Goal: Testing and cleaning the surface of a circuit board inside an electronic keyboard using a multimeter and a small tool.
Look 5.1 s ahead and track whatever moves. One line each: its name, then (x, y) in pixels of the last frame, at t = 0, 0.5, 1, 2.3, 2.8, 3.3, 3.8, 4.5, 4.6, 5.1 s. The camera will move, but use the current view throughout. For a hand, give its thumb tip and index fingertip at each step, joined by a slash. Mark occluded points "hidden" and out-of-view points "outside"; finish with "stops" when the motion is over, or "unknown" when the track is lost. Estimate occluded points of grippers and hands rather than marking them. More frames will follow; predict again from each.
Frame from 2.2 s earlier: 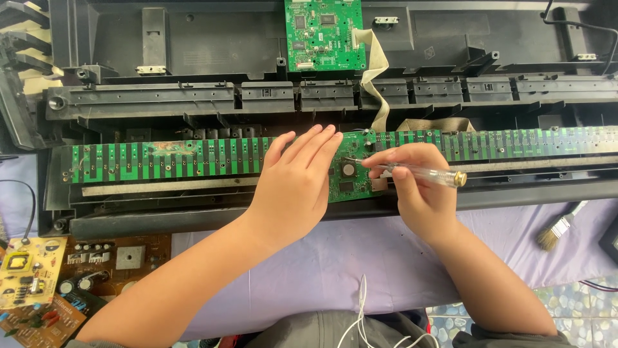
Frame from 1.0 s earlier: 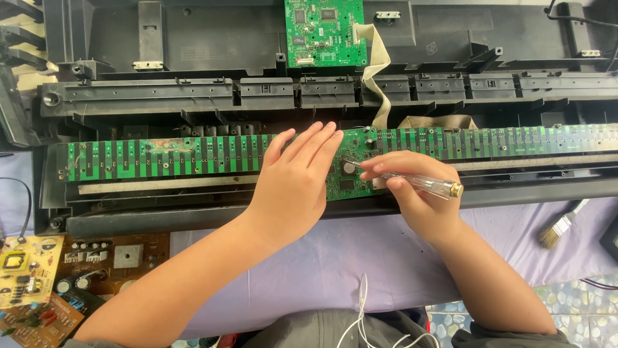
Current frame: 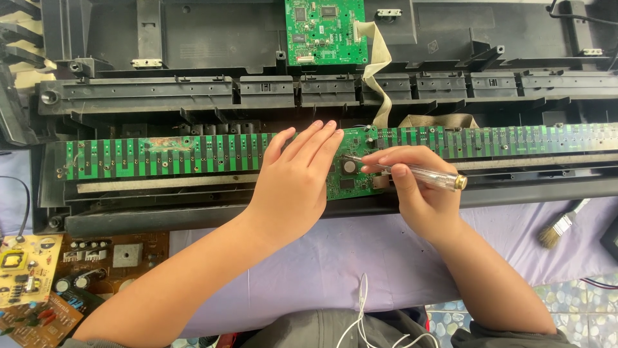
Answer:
clear-handled tester screwdriver: (408, 170) (412, 170) (409, 170) (388, 186) (380, 186) (383, 191) (391, 162) (411, 161) (411, 161) (426, 160)
left hand: (313, 171)/(340, 135) (314, 171)/(341, 135) (313, 171)/(340, 135) (306, 168)/(339, 132) (303, 168)/(336, 128) (303, 167)/(336, 129) (304, 169)/(339, 129) (306, 167)/(339, 131) (307, 167)/(340, 131) (334, 165)/(341, 135)
right hand: (393, 164)/(380, 166) (401, 161)/(385, 166) (399, 161)/(383, 168) (375, 186)/(361, 181) (366, 191)/(357, 182) (363, 191)/(358, 182) (370, 166)/(378, 159) (402, 150)/(398, 159) (400, 150)/(396, 162) (428, 151)/(410, 161)

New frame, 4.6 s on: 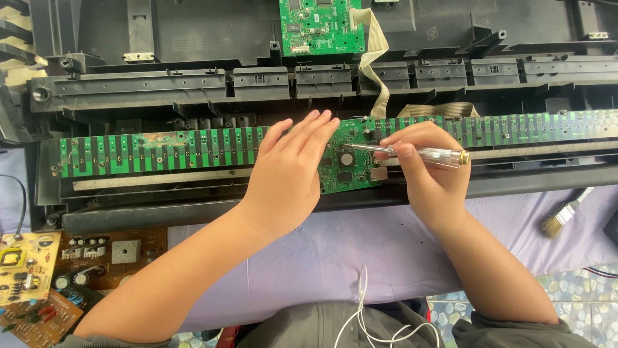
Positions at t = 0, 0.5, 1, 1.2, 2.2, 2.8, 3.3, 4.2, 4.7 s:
clear-handled tester screwdriver: (409, 152) (424, 151) (408, 179) (423, 173) (394, 189) (406, 166) (415, 160) (416, 151) (403, 152)
left hand: (304, 160)/(336, 122) (331, 158)/(337, 127) (323, 156)/(337, 127) (323, 156)/(337, 128) (310, 158)/(336, 129) (312, 159)/(335, 130) (310, 160)/(336, 128) (308, 159)/(330, 125) (313, 155)/(324, 150)
right hand: (398, 141)/(394, 153) (426, 141)/(408, 152) (396, 174)/(393, 180) (414, 163)/(408, 172) (372, 194)/(376, 189) (396, 161)/(395, 164) (414, 160)/(403, 156) (412, 149)/(409, 137) (393, 148)/(397, 137)

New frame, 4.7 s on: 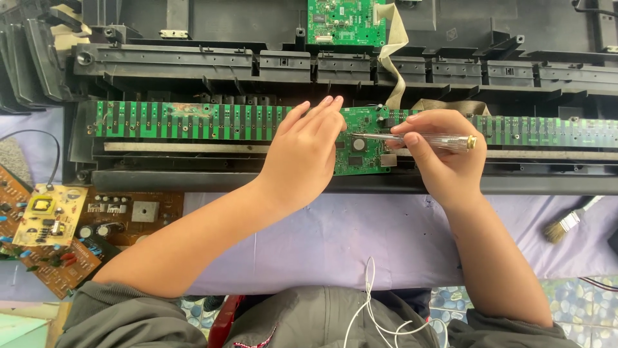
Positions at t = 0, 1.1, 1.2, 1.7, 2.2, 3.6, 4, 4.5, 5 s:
clear-handled tester screwdriver: (413, 138) (421, 138) (430, 136) (419, 138) (421, 139) (425, 138) (419, 140) (410, 144) (410, 145)
right hand: (405, 133)/(409, 124) (415, 126)/(416, 125) (425, 125)/(423, 122) (408, 128)/(405, 126) (411, 126)/(408, 127) (419, 127)/(412, 125) (411, 134)/(411, 125) (401, 145)/(408, 130) (401, 144)/(407, 132)

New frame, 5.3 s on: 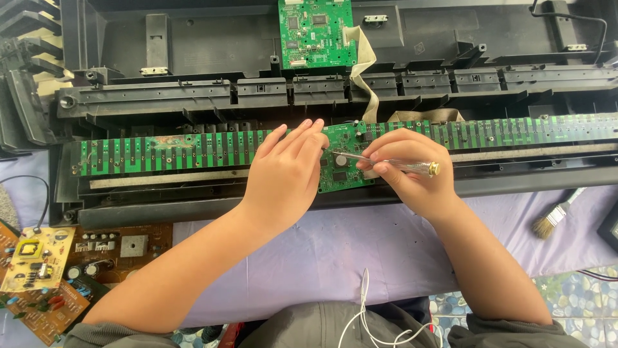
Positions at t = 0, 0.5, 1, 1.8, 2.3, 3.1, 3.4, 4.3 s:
clear-handled tester screwdriver: (384, 161) (382, 164) (384, 161) (394, 153) (396, 153) (398, 152) (397, 151) (394, 156)
right hand: (370, 165)/(370, 161) (365, 172)/(365, 164) (368, 165)/(370, 160) (387, 148)/(384, 147) (389, 146)/(387, 146) (392, 147)/(388, 144) (390, 145)/(387, 143) (391, 150)/(401, 131)

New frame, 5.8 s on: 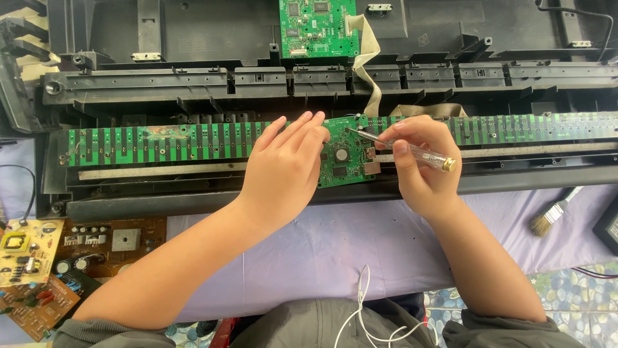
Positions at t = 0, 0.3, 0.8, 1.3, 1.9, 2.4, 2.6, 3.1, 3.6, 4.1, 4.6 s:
right hand: (399, 140)/(397, 132) (399, 142)/(396, 132) (392, 145)/(388, 139) (388, 145)/(386, 140) (393, 147)/(387, 143) (403, 146)/(397, 144) (382, 150)/(384, 150) (398, 147)/(392, 149) (392, 141)/(389, 148) (419, 138)/(406, 145) (398, 146)/(392, 149)

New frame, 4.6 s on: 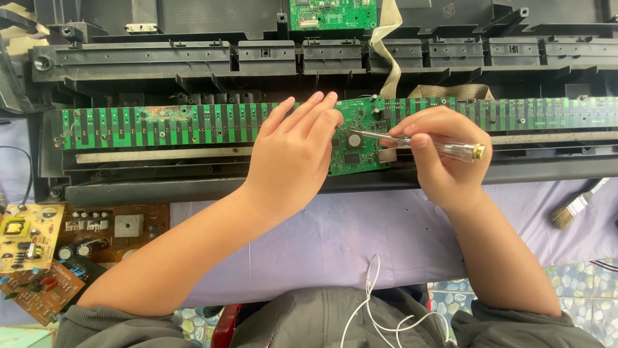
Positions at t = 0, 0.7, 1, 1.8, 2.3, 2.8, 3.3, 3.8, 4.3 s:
clear-handled tester screwdriver: (417, 142) (425, 138) (425, 140) (421, 151) (420, 136) (421, 134) (411, 155) (416, 161) (420, 160)
right hand: (418, 132)/(409, 135) (430, 128)/(418, 128) (431, 130)/(421, 133) (419, 141)/(410, 141) (424, 131)/(419, 120) (421, 118)/(420, 125) (403, 149)/(397, 147) (413, 154)/(407, 152) (419, 155)/(410, 149)

